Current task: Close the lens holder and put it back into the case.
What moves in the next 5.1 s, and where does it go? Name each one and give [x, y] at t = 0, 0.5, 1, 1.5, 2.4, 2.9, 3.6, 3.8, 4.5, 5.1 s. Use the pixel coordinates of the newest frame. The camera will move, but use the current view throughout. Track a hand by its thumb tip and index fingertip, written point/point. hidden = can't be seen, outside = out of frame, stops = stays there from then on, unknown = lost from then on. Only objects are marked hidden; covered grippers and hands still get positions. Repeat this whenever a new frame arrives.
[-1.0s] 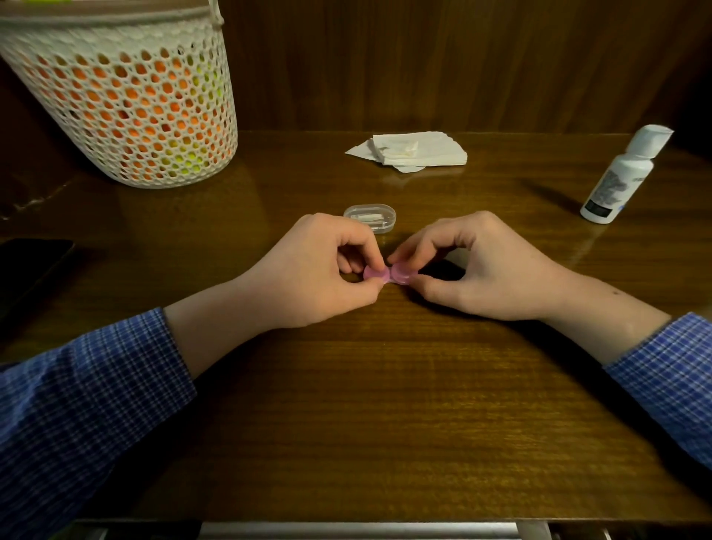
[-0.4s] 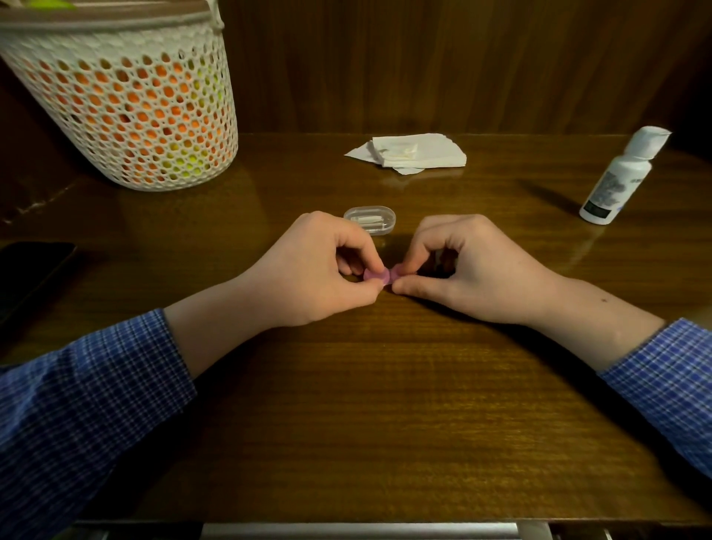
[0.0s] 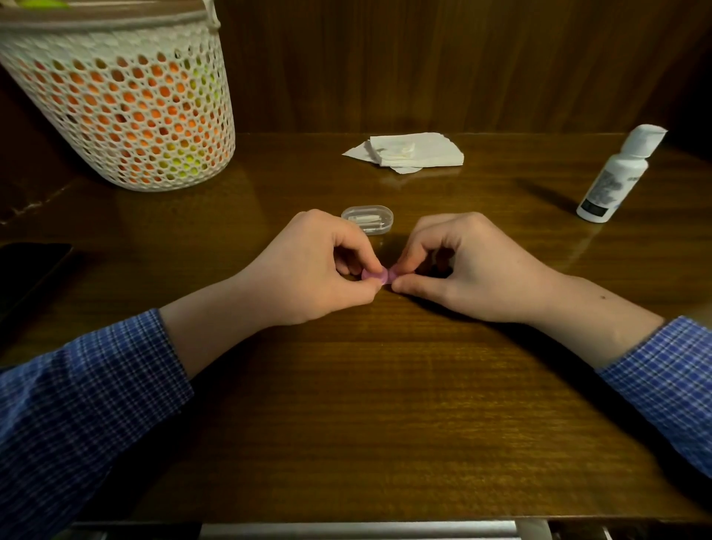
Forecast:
clear plastic hinged case: [367, 219] [367, 219] [367, 219] [367, 219] [367, 219] [369, 216] [371, 227] [371, 226] [374, 240] [375, 242]
left hand: [382, 283]/[389, 274] [381, 281]/[392, 271] [382, 283]/[393, 273] [381, 283]/[392, 274] [382, 282]/[395, 271] [377, 262]/[380, 248] [370, 233]/[359, 181] [372, 232]/[355, 182] [368, 261]/[355, 194] [370, 264]/[353, 196]
right hand: [395, 285]/[396, 281] [390, 285]/[393, 279] [385, 281]/[394, 277] [387, 286]/[402, 282] [392, 287]/[394, 281] [380, 225]/[377, 203] [372, 234]/[359, 218] [373, 232]/[360, 220] [382, 208]/[371, 202] [403, 245]/[413, 229]

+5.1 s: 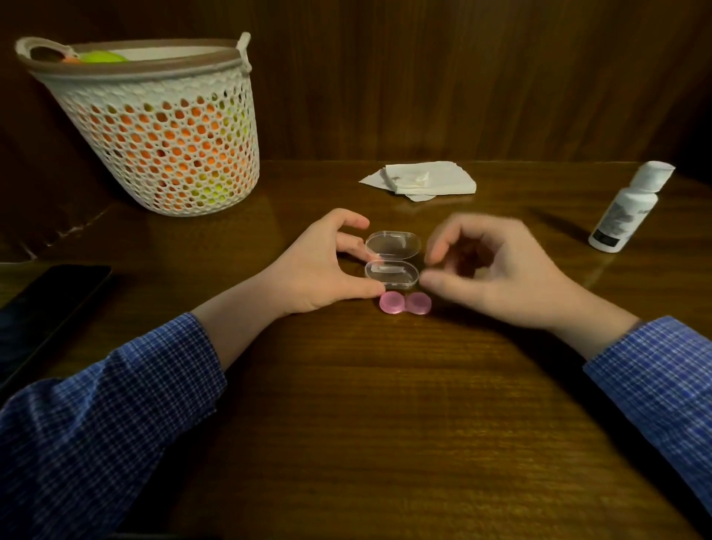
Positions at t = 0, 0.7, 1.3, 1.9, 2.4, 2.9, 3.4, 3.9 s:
pink contact lens holder: [405, 303] [401, 275] [393, 276] [392, 274] [395, 277] [392, 266] [370, 220] [370, 219]
clear plastic hinged case: [392, 269] [395, 272] [393, 272] [392, 273] [395, 274] [392, 263] [369, 218] [370, 215]
left hand: [386, 291]/[371, 225] [384, 292]/[375, 228] [387, 291]/[378, 227] [383, 287]/[388, 261] [386, 274]/[392, 266] [381, 262]/[390, 256] [364, 252]/[365, 242] [378, 273]/[381, 255]
right hand: [419, 276]/[428, 260] [416, 282]/[404, 271] [408, 277]/[392, 271] [410, 276]/[399, 267] [412, 278]/[399, 273] [401, 273]/[392, 262] [378, 223]/[375, 214] [428, 266]/[412, 234]

